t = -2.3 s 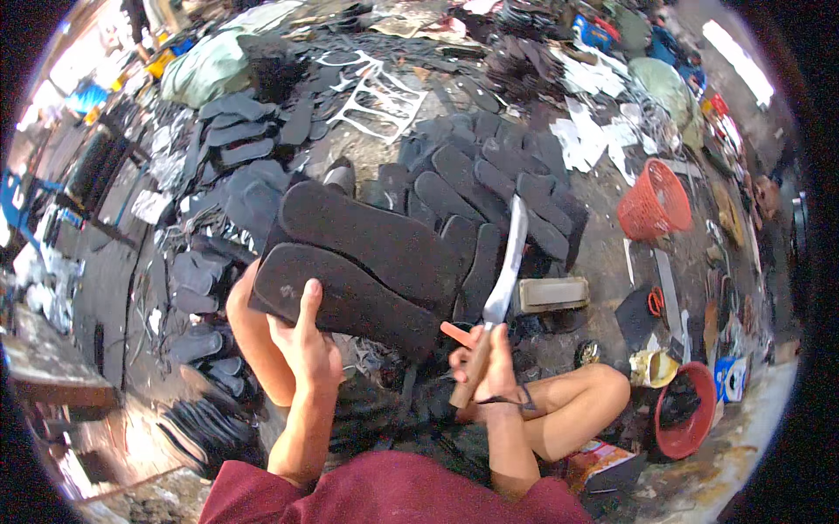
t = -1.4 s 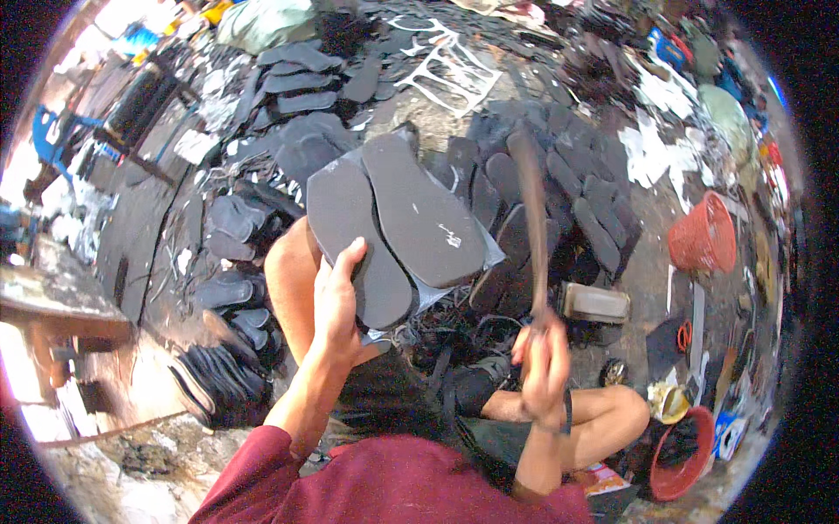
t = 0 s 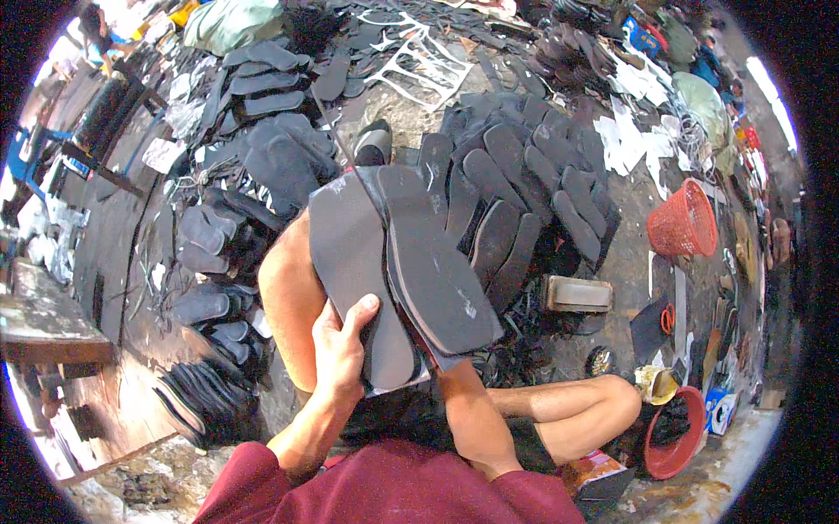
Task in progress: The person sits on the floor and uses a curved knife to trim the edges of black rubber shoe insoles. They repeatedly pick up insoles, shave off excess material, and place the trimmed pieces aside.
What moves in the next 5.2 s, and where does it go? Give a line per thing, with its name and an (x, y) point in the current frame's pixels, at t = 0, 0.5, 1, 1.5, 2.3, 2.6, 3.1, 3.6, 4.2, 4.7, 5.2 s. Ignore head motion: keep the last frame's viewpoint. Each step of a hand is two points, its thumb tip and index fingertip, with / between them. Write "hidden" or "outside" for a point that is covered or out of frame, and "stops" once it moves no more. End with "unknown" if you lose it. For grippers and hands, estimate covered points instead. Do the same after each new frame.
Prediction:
curved knife with wooden handle: (374, 216) (371, 333) (344, 328) (305, 339) (458, 353) (412, 323) (356, 215) (407, 402) (364, 326) (386, 369) (339, 329)
black rubber insole: (357, 275) (359, 396) (356, 412) (369, 421) (362, 287) (345, 317) (368, 338) (352, 408) (365, 421) (345, 413) (357, 428)
black rubber insole with small white mark: (433, 262) (443, 389) (490, 387) (480, 357) (439, 334) stops
left hand: (373, 297)/(365, 282) (335, 340)/(347, 324) (347, 356)/(353, 342) (382, 387)/(387, 359) (400, 289)/(407, 279) (409, 345)/(388, 314) (418, 382)/(396, 334) (325, 324)/(345, 315) (380, 359)/(380, 347) (331, 340)/(338, 332) (377, 365)/(378, 347)
right hand: (414, 306)/(416, 275) (437, 415)/(439, 392) (490, 383)/(481, 360) (435, 334)/(417, 306) (494, 423)/(498, 398) (469, 399)/(471, 366) (417, 302)/(414, 259) (442, 430)/(440, 405) (445, 342)/(424, 301) (442, 404)/(430, 373) (421, 324)/(391, 301)

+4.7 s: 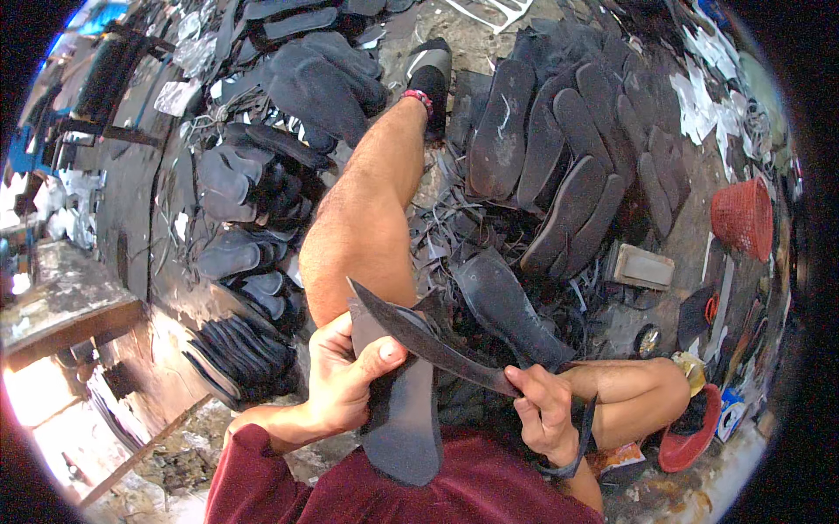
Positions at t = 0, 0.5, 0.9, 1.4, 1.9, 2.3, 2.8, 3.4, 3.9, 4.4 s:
curved knife with wooden handle: (452, 356) (410, 338) (475, 234) (526, 360) (650, 236) (574, 268) (663, 301) (549, 313) (465, 324) (397, 329)
black rubber insole: (397, 393) (411, 413) (371, 305) (413, 227) (268, 229) (229, 255) stops
black rubber insole with small white mark: (511, 312) (511, 312) (511, 312) (511, 312) (511, 312) (511, 312) (519, 318) (414, 385) (425, 390) (432, 405)
left hand: (398, 350)/(403, 329) (456, 379)/(455, 349) (409, 409)/(457, 337) (494, 334)/(482, 283) (321, 409)/(262, 317) (241, 308)/(219, 307) (441, 347)/(396, 285) (383, 329)/(403, 296) (421, 341)/(428, 317) (451, 378)/(453, 345)
right hand: (510, 399)/(505, 369) (518, 336)/(481, 300) (591, 368)/(574, 330) (549, 410)/(564, 379) (637, 300)/(638, 269) (556, 337)/(571, 326) (560, 393)/(591, 376) (552, 401)/(564, 375) (526, 370)/(526, 344) (502, 341)/(464, 304)

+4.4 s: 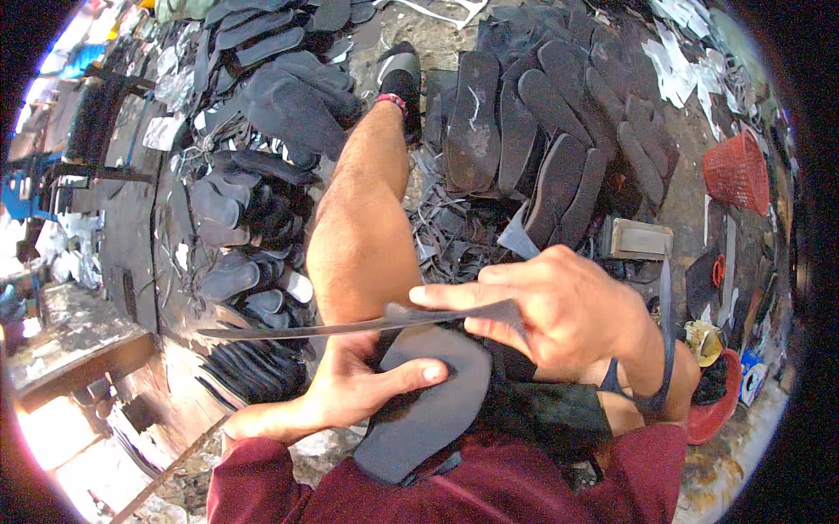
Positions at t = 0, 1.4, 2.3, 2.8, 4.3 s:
curved knife with wooden handle: (374, 325) (434, 259) (470, 362) (384, 335) (412, 197)
black rubber insole with small white mark: (423, 400) (421, 280) (412, 406) (418, 410) (432, 290)
left hand: (438, 370)/(438, 338) (456, 336)/(440, 297) (396, 337)/(421, 319) (461, 372)/(462, 336) (478, 364)/(470, 310)
right hand: (482, 327)/(436, 293) (520, 323)/(508, 289) (513, 389)/(513, 368) (510, 341)/(476, 293) (492, 305)/(493, 266)

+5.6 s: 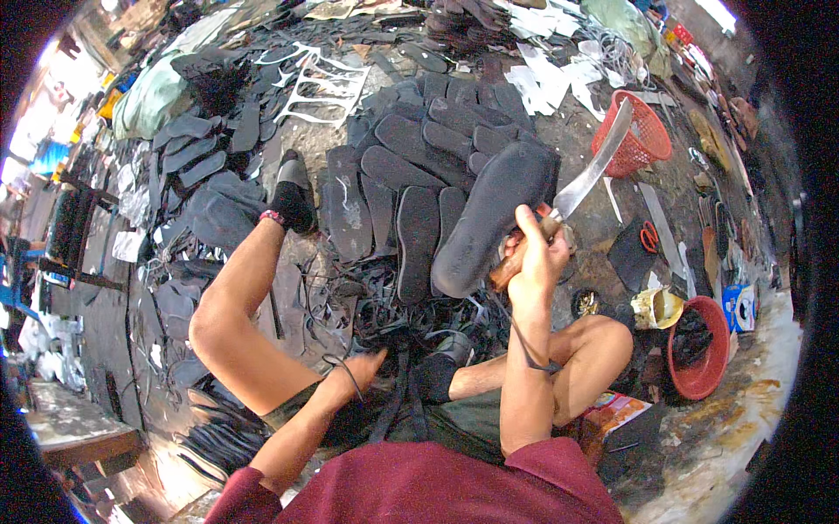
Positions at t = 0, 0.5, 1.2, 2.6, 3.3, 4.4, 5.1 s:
curved knife with wooden handle: (583, 183) (566, 177) (490, 214) (449, 335) (355, 318) (327, 364) (266, 360)
black rubber insole with small white mark: (492, 216) (487, 226) (189, 392) (201, 396) stops
black rubber insole: (417, 242) (417, 242) (417, 242) (260, 252) (307, 302) (330, 418) (341, 424)
black rubber insole with white scuff: (450, 216) (450, 216) (450, 216) (294, 191) (357, 252) (393, 375) (446, 330)
left hand: (371, 370)/(381, 355) (350, 376)/(347, 374) (210, 388)/(193, 405) (258, 265)/(255, 253) (303, 306)/(295, 293) (270, 358)/(283, 345) (314, 378)/(318, 361)
right hand: (522, 207)/(535, 205) (510, 226)/(529, 217) (474, 243)/(484, 240) (460, 364)/(453, 334) (420, 358)/(409, 340) (399, 397)/(390, 379) (346, 337)/(323, 325)

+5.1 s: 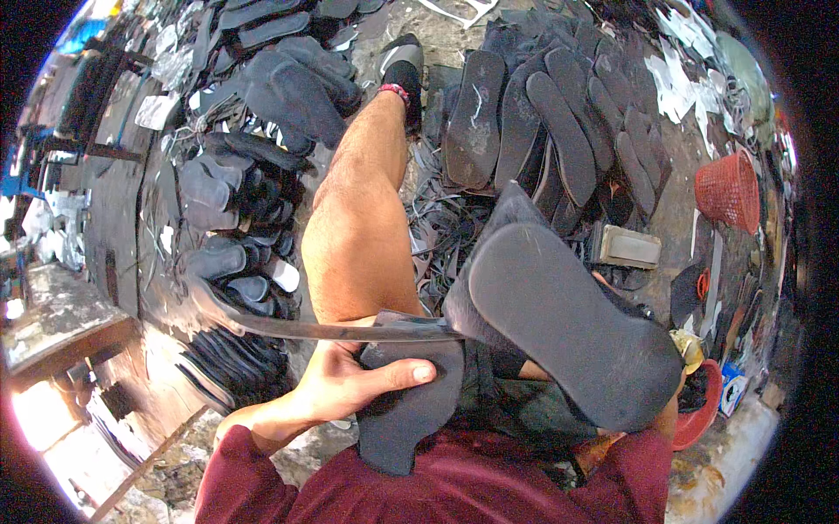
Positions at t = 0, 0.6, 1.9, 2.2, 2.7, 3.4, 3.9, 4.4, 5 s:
curved knife with wooden handle: (361, 333) (518, 245) (358, 195) (454, 345) (404, 331) (538, 180) (474, 294) (620, 213) (642, 228)
black rubber insole: (409, 393) (393, 201) (440, 345) (391, 390) (398, 402) (433, 205) (421, 243) (161, 290) (216, 287)
black rubber insole with white scuff: (570, 325) hidden (505, 254) (505, 254) (505, 254) (505, 254) (505, 254) (505, 254) (488, 269)
left hand: (435, 372)/(430, 338) (462, 282)/(431, 211) (415, 340)/(408, 275) (380, 318)/(398, 304) (432, 364)/(422, 341) (508, 267)/(481, 227) (463, 302)/(455, 287) (209, 323)/(166, 292) (502, 355)/(443, 267)
right hand: (497, 328)/(463, 298) (554, 343)/(569, 299) (461, 305)/(460, 258) (488, 386)/(488, 360) (517, 341)/(493, 289) (567, 361)/(557, 308) (536, 361)/(546, 314) (584, 240)/(586, 231) (499, 298)/(537, 286)

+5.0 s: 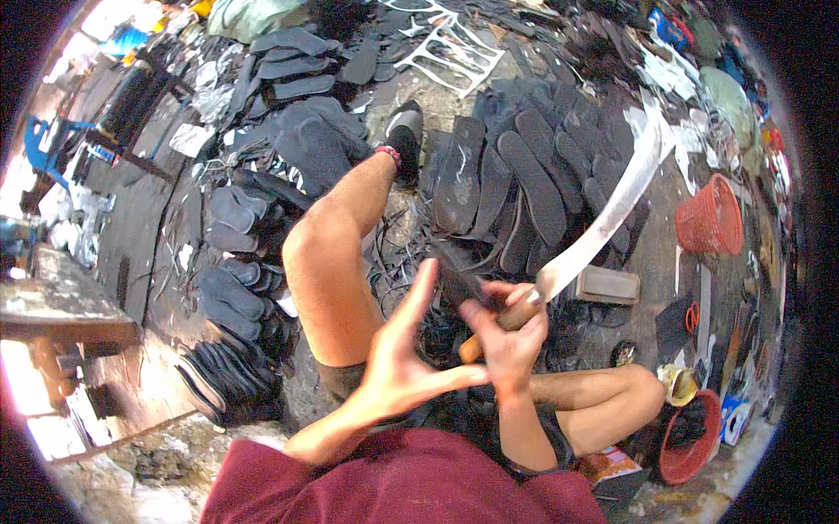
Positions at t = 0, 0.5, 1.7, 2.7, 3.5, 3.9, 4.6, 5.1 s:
curved knife with wooden handle: (590, 242) (464, 351) (521, 206) (413, 250) (452, 276) (447, 359) (411, 293) (464, 284)
black rubber insole with white scuff: (461, 286) (386, 361) (404, 255) (400, 268) (418, 326) (381, 381) (391, 368) (423, 369)
left hand: (465, 343)/(417, 265) (374, 286)/(388, 273) (430, 318)/(434, 255) (431, 310)/(415, 284) (399, 258)/(409, 241) (374, 299)/(390, 288) (403, 335)/(409, 313) (356, 317)/(409, 318)
right hand: (468, 305)/(501, 297) (512, 398)/(509, 377) (545, 331)/(544, 287) (480, 307)/(488, 255) (459, 306)/(461, 250) (476, 399)/(492, 367) (504, 306)/(487, 260) (521, 282)/(489, 275)

